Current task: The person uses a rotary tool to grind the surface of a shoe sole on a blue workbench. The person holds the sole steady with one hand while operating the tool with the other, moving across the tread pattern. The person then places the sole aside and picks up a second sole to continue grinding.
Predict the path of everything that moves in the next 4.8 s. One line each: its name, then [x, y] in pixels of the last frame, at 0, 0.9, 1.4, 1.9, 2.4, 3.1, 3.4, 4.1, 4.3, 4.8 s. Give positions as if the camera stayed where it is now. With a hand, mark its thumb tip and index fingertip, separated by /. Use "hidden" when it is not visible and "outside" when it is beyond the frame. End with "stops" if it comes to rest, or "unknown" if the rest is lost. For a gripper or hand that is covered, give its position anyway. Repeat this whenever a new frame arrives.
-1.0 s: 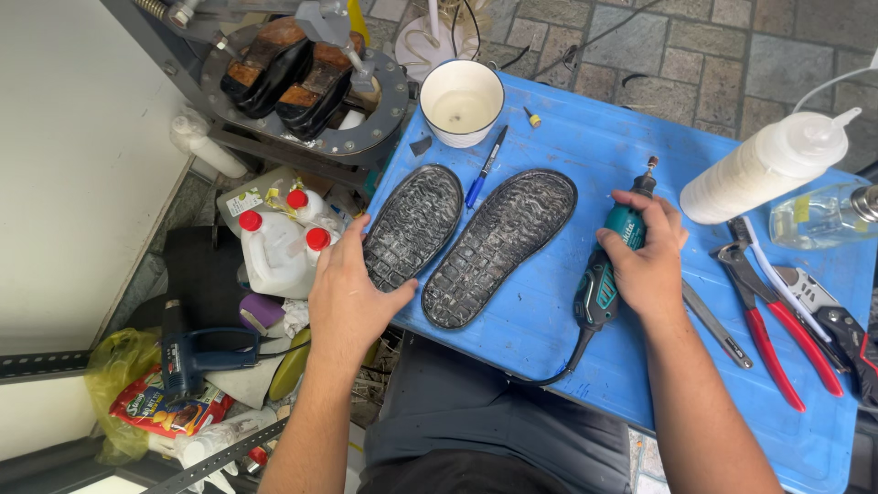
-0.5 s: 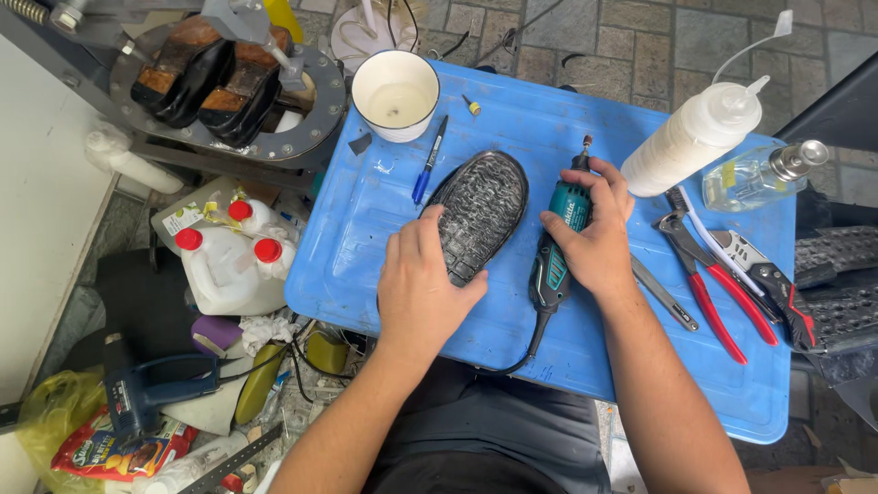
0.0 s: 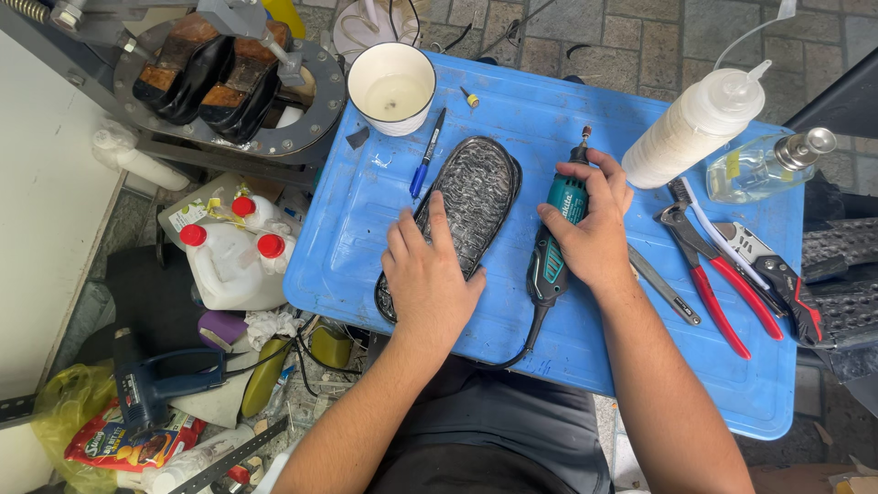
black textured shoe sole: [457, 220] [157, 267] [231, 217] [161, 228] [184, 233] [212, 233] [205, 230] [200, 228] [227, 221] [244, 221]
black textured shoe sole: [460, 233] [161, 260] [169, 252] [178, 242] stops
teal corded rotary tool: [560, 226] [592, 227] [599, 223] [589, 221] [581, 215] [566, 218] [570, 219] [574, 213] [572, 215] [571, 220]
left hand: [481, 273]/[431, 193] [215, 303]/[118, 270] [283, 226]/[214, 228] [221, 242]/[139, 242] [231, 249]/[152, 239] [252, 261]/[177, 244] [244, 260]/[188, 252] [197, 243]/[188, 240] [227, 235]/[217, 235] [249, 244]/[223, 235]
right hand: [540, 211]/[562, 170] [577, 201]/[589, 176] [590, 207]/[598, 193] [577, 199]/[588, 177] [570, 197]/[581, 172] [549, 203]/[565, 174] [556, 202]/[569, 172] stops

